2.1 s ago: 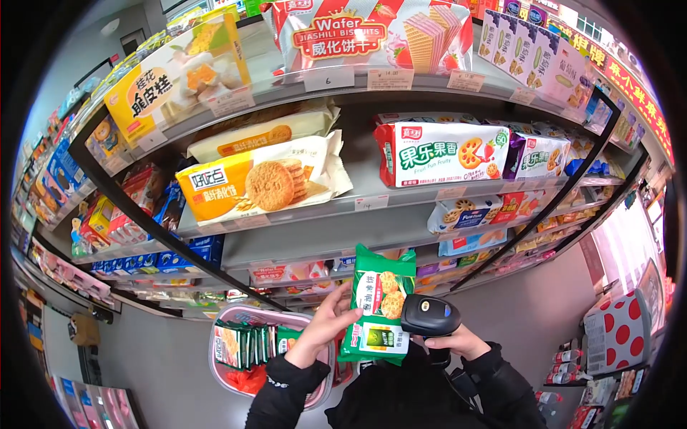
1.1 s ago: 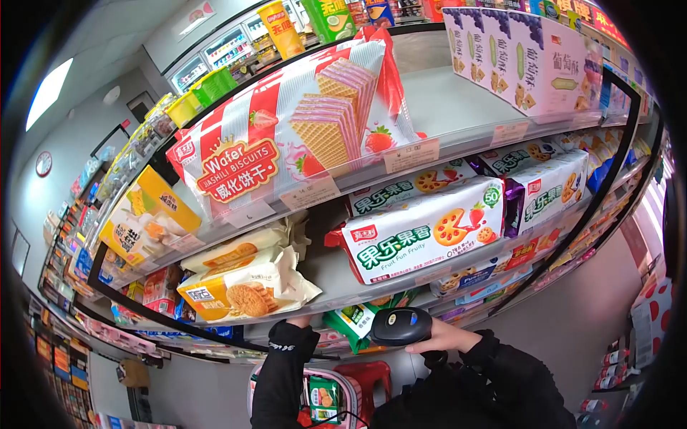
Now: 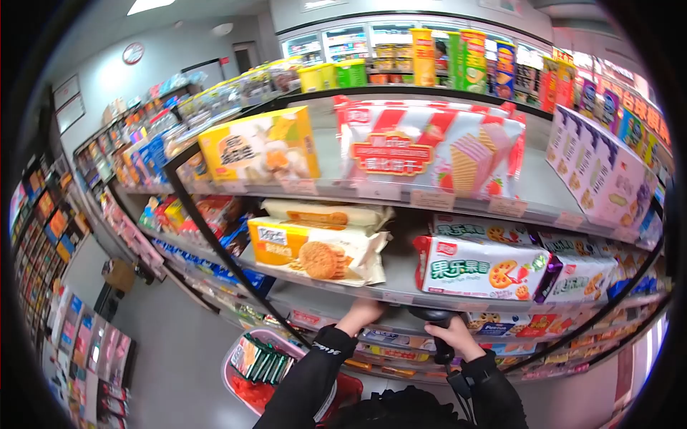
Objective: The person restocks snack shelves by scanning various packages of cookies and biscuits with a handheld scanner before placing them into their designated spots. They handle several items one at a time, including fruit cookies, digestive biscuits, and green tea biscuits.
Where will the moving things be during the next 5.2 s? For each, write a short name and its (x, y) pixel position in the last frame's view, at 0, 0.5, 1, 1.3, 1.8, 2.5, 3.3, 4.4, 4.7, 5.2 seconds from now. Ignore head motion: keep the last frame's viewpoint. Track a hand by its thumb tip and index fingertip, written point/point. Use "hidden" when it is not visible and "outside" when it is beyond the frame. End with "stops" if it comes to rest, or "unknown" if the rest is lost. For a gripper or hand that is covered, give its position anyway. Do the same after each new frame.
black handheld barcode scanner: (435, 320) (412, 367) (356, 379) (368, 396) (382, 409) (329, 392) (446, 401) (520, 370) (502, 370) (456, 365)
green scallion cracker bag: (402, 308) (415, 301) (415, 301) (415, 301) (415, 301) (415, 301) (415, 301) (415, 301) (415, 301) hidden
green scallion cracker bag: (299, 383) (299, 383) (299, 383) (299, 379) (299, 383) (295, 390) (371, 391) (449, 393) (457, 384) (400, 333)
left hand: (385, 303)/(382, 295) (330, 385)/(331, 372) (292, 394)/(286, 387) (305, 396)/(286, 377) (305, 396)/(286, 374) (274, 398)/(295, 392) (349, 390)/(362, 389) (445, 409)/(445, 370) (437, 409)/(459, 375) (385, 355)/(410, 324)
right hand: (427, 330)/(428, 321) (408, 387)/(405, 369) (352, 397)/(350, 386) (360, 414)/(361, 402) (371, 425)/(374, 416) (323, 413)/(321, 389) (455, 420)/(450, 404) (510, 391)/(505, 377) (495, 392)/(490, 372) (454, 387)/(455, 363)

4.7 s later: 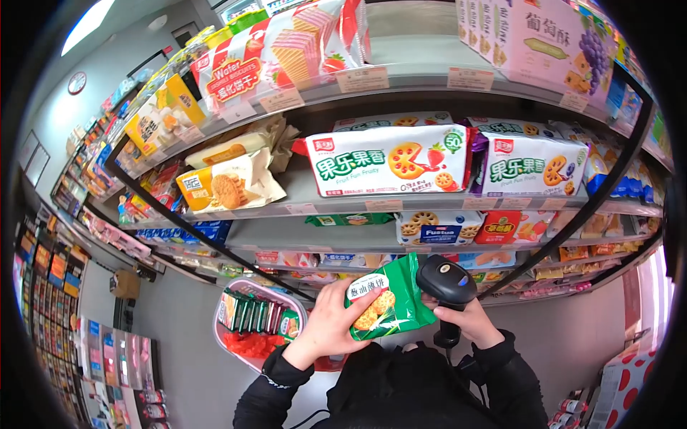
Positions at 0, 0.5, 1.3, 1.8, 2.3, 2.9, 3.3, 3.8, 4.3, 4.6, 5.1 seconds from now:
black handheld barcode scanner: (445, 283) (386, 278) (355, 250) (358, 239) (362, 244) (356, 234) (356, 226) (371, 266) (397, 303) (383, 318) (336, 323)
green scallion cracker bag: (386, 300) (319, 248) (346, 230) (319, 232) (328, 227) (338, 222) (345, 218) (349, 213) stops
left hand: (370, 331)/(379, 289) (309, 273)/(321, 235) (323, 234)/(331, 212) (305, 230)/(299, 215) (305, 221)/(302, 214) (311, 210)/(304, 196) (313, 206)/(307, 194) (290, 250)/(282, 234) (289, 333)/(292, 328) (269, 354)/(273, 349) (273, 340)/(277, 340)
right hand: (438, 311)/(432, 286) (386, 305)/(387, 276) (358, 276)/(363, 227) (357, 266)/(357, 230) (358, 264)/(362, 231) (359, 255)/(354, 234) (355, 246)/(357, 234) (369, 291)/(372, 267) (394, 324)/(394, 316) (382, 337)/(382, 330) (332, 342)/(335, 333)

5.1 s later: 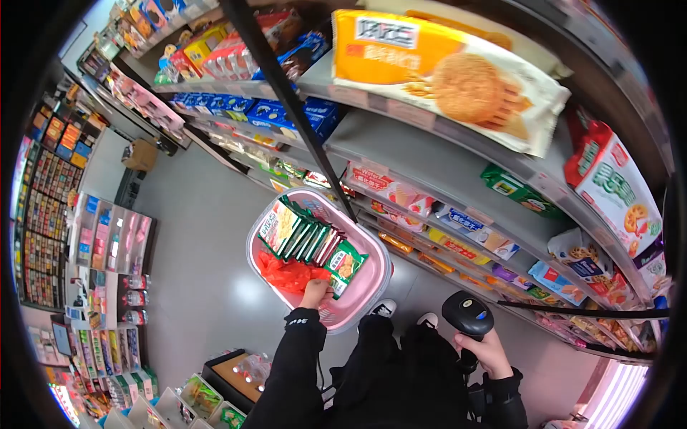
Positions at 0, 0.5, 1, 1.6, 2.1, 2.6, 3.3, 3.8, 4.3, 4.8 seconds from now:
black handheld barcode scanner: (468, 316) (420, 301) (416, 303) (423, 303) (428, 303) (453, 315) (542, 358) (545, 374) (540, 384) (523, 394)
green scallion cracker bag: (342, 266) (344, 266) (345, 267) (343, 264) (338, 267) (311, 271) (458, 349) (453, 304) (452, 393) (437, 398)
left hand: (328, 281)/(331, 283) (340, 292)/(338, 292) (333, 278)/(336, 284) (334, 271)/(339, 273) (325, 275)/(329, 275) (290, 305)/(301, 288) (415, 339)/(430, 311) (465, 311)/(486, 294) (470, 349)/(497, 332) (446, 357)/(472, 341)
right hand: (457, 338)/(460, 326) (408, 321)/(411, 312) (403, 322)/(408, 314) (410, 322)/(414, 315) (417, 326)/(421, 315) (447, 342)/(447, 327) (521, 388)/(532, 347) (533, 400)/(543, 367) (531, 409)/(537, 378) (522, 419)/(514, 416)

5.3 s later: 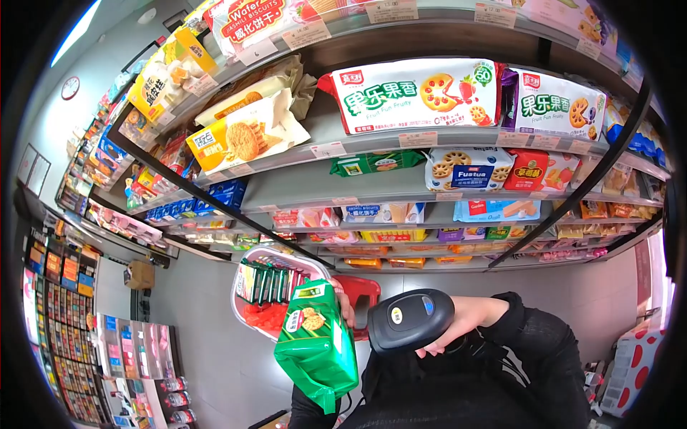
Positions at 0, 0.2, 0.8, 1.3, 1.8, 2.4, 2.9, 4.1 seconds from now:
black handheld barcode scanner: (411, 321) (418, 319) (457, 292) (431, 252) (404, 198) (414, 194) (427, 229) (321, 292)
green scallion cracker bag: (317, 343) (320, 342) (357, 283) (371, 233) (365, 181) (377, 177) stops
left hand: (319, 298)/(344, 282) (324, 300)/(350, 284) (315, 284)/(333, 272) (339, 236)/(326, 217) (333, 190)/(325, 171) (344, 182)/(328, 169) (317, 223)/(310, 209) (245, 294)/(236, 289)
right hand: (428, 352)/(417, 349) (433, 350)/(424, 349) (454, 329)/(439, 295) (430, 289)/(426, 247) (401, 227)/(407, 181) (410, 221)/(411, 188) (423, 254)/(416, 233) (319, 313)/(319, 303)

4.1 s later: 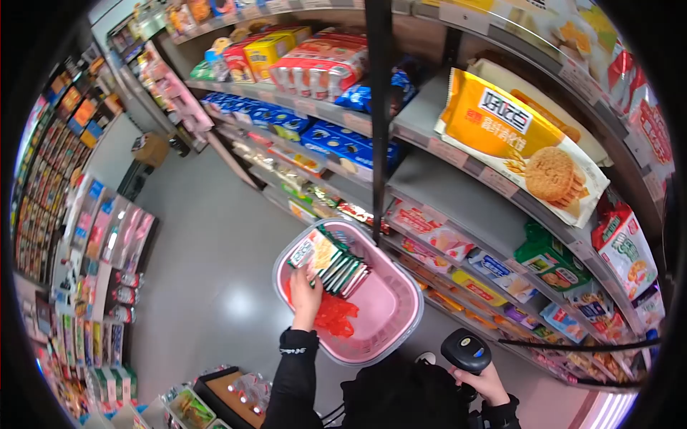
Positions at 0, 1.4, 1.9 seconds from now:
flat green-and-white biscuit packets: (313, 254) (308, 256) (341, 274)
left hand: (318, 279)/(307, 266) (300, 264)/(296, 260) (328, 290)/(337, 278)

